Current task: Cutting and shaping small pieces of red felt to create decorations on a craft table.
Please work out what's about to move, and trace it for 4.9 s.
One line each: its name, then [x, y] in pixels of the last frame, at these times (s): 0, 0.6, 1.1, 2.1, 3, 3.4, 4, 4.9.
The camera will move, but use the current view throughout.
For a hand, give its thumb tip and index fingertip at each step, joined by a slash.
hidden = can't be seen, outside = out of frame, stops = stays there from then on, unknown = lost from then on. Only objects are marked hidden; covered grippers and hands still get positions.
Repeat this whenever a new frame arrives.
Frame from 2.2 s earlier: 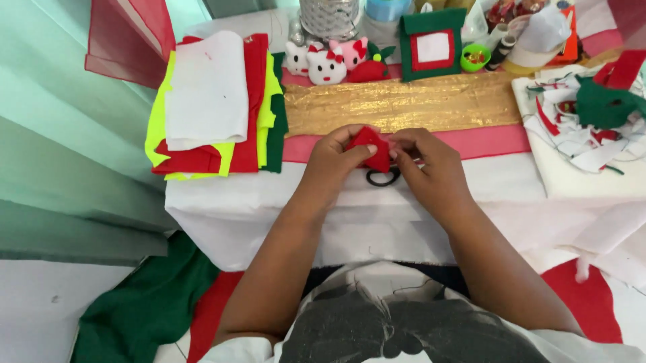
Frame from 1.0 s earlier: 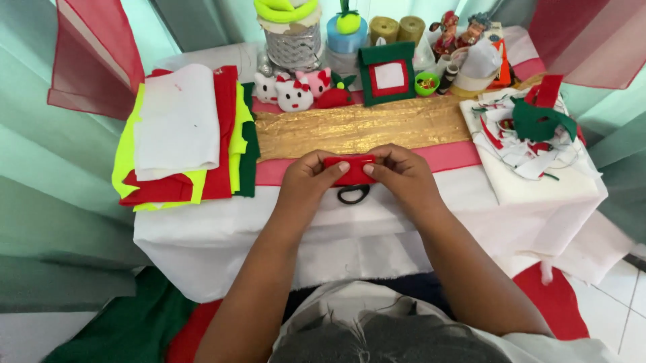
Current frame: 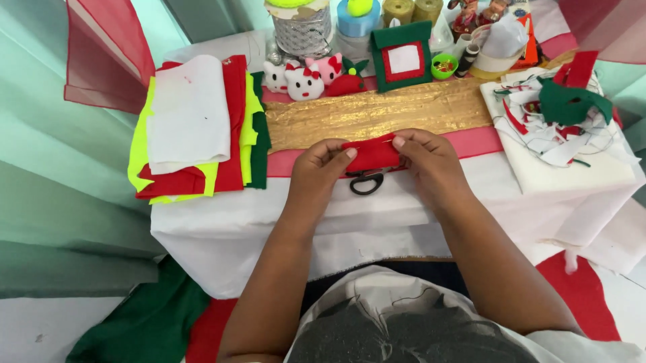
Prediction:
small folded red felt piece: [372, 154] [374, 155] [368, 158] [369, 158] [366, 160] [365, 164] stops
left hand: [357, 151]/[357, 146] [365, 157]/[363, 153] [361, 157]/[362, 150] [369, 159]/[366, 159] [359, 158]/[359, 157] [359, 158]/[359, 161] [358, 160]/[359, 154] [358, 161]/[360, 155]
right hand: [397, 139]/[388, 138] [394, 143]/[392, 142] [394, 145]/[387, 143] [391, 148]/[385, 144] [388, 153]/[383, 153] [382, 161]/[381, 160] stops

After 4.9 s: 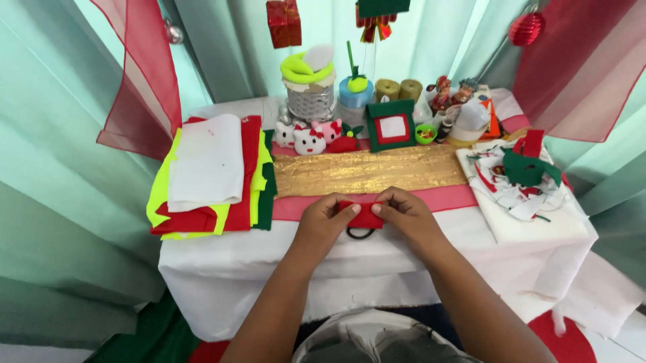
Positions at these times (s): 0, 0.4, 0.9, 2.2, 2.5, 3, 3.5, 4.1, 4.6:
small folded red felt piece: [363, 214] [365, 212] [367, 211] [363, 211] [360, 210] [353, 213] [356, 206] [354, 207] [343, 199]
left hand: [356, 209]/[358, 204] [359, 207]/[358, 201] [361, 211]/[358, 209] [357, 204]/[357, 202] [356, 204]/[356, 201] [353, 204]/[353, 203] [359, 204]/[356, 196] [362, 209]/[358, 199] [341, 195]/[342, 192]
right hand: [374, 207]/[374, 206] [376, 206]/[375, 204] [380, 205]/[379, 203] [375, 209]/[381, 204] [370, 210]/[374, 204] [365, 217]/[369, 216] [371, 213]/[375, 213] [369, 216]/[371, 214] [406, 209]/[410, 208]

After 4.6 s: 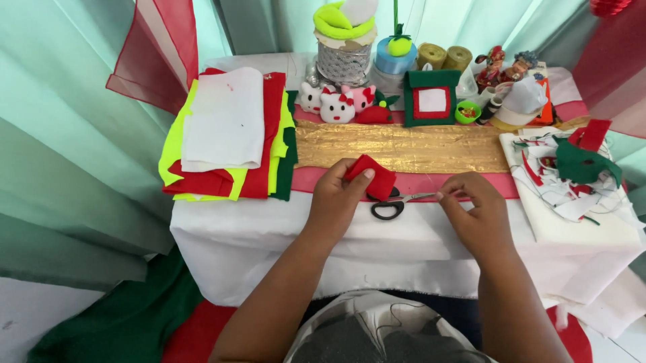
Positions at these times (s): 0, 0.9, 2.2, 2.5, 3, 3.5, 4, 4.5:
small folded red felt piece: [373, 176] [391, 196] [393, 195] [393, 195] [390, 197] [387, 192] [381, 181] [381, 180]
left hand: [372, 172]/[372, 168] [397, 199]/[394, 186] [395, 197]/[395, 189] [396, 199]/[394, 187] [396, 202]/[392, 193] [392, 191]/[390, 181] [380, 178]/[381, 174] [381, 177]/[382, 176]
right hand: [438, 193]/[443, 193] [477, 48]/[484, 51] [436, 37]/[436, 39] [435, 43]/[433, 47] [440, 43]/[444, 30] [418, 162]/[414, 146] [393, 206]/[397, 177] [397, 208]/[402, 190]

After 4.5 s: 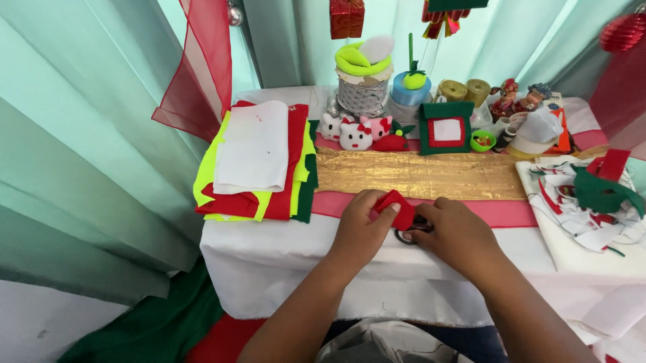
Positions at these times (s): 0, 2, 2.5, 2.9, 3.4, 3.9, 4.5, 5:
small folded red felt piece: [397, 209] [405, 207] [410, 206] [407, 212] [400, 216] [402, 220] [393, 214] [382, 201]
black-handled scissors: [414, 229] [447, 221] [447, 221] [447, 221] [447, 221] [434, 227] [429, 227] [429, 226]
left hand: [396, 206]/[398, 204] [407, 204]/[408, 199] [410, 204]/[414, 197] [412, 212]/[409, 197] [405, 215]/[402, 199] [408, 230]/[409, 218] [398, 212]/[399, 205] [385, 202]/[388, 177]
right hand: [412, 235]/[417, 218] outside outside unknown

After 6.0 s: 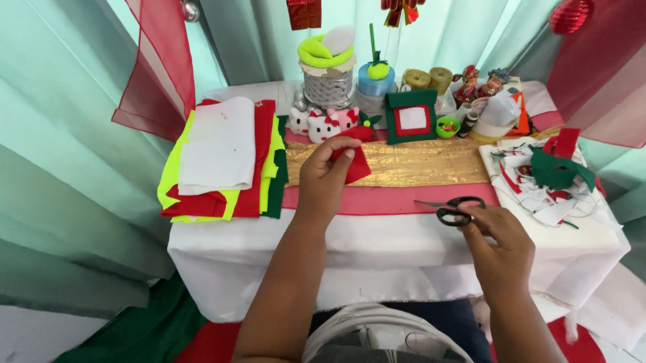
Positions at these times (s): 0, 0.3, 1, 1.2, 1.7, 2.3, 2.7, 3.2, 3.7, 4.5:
small folded red felt piece: [353, 164] [352, 160] [353, 157] [353, 152] [356, 154] [364, 163] [366, 165] [363, 167] [361, 168] [366, 159]
black-handled scissors: [450, 210] [452, 221] [465, 226] [439, 230] [578, 210] [394, 198] [392, 201] [401, 195] [403, 191] [393, 198]
left hand: [352, 152]/[357, 142] [351, 151]/[357, 134] [360, 157]/[352, 127] [366, 162]/[354, 125] [370, 170]/[355, 128] [373, 167]/[368, 133] [375, 166]/[372, 136] [374, 163]/[359, 122] [363, 160]/[372, 141] [372, 169]/[363, 131]
right hand: [466, 221]/[463, 208] [466, 236]/[461, 224] [467, 248]/[471, 211] [438, 264]/[434, 205] [542, 238]/[541, 225] [386, 214]/[385, 194] [383, 215]/[382, 194] [390, 207]/[387, 190] [396, 199]/[391, 187] [385, 209]/[381, 193]

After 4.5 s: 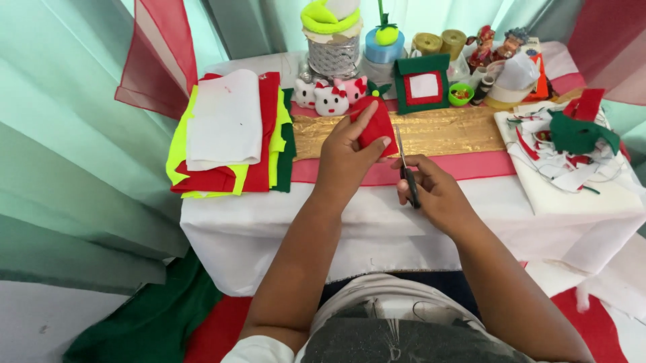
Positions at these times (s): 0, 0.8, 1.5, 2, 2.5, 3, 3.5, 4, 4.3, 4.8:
small folded red felt piece: [378, 130] [381, 133] [380, 131] [383, 133] [379, 134] [360, 144] [351, 152] [353, 153] [358, 157] [377, 156]
black-handled scissors: [406, 170] [426, 165] [409, 171] [401, 185] [422, 158] [450, 149] [442, 151] stops
left hand: [385, 140]/[374, 100] [385, 144]/[376, 105] [389, 142]/[378, 101] [390, 145]/[382, 105] [385, 143]/[377, 103] [367, 150]/[364, 122] [360, 166]/[346, 132] [359, 166]/[347, 134] [366, 165]/[352, 134] [376, 167]/[361, 119]
right hand: [398, 182]/[393, 166] [398, 184]/[392, 166] [399, 177]/[395, 164] [397, 181]/[394, 168] [401, 177]/[399, 162] [451, 167]/[454, 153] [396, 165]/[393, 157] [421, 151]/[422, 145] [609, 108]/[603, 117] [432, 161]/[431, 155]

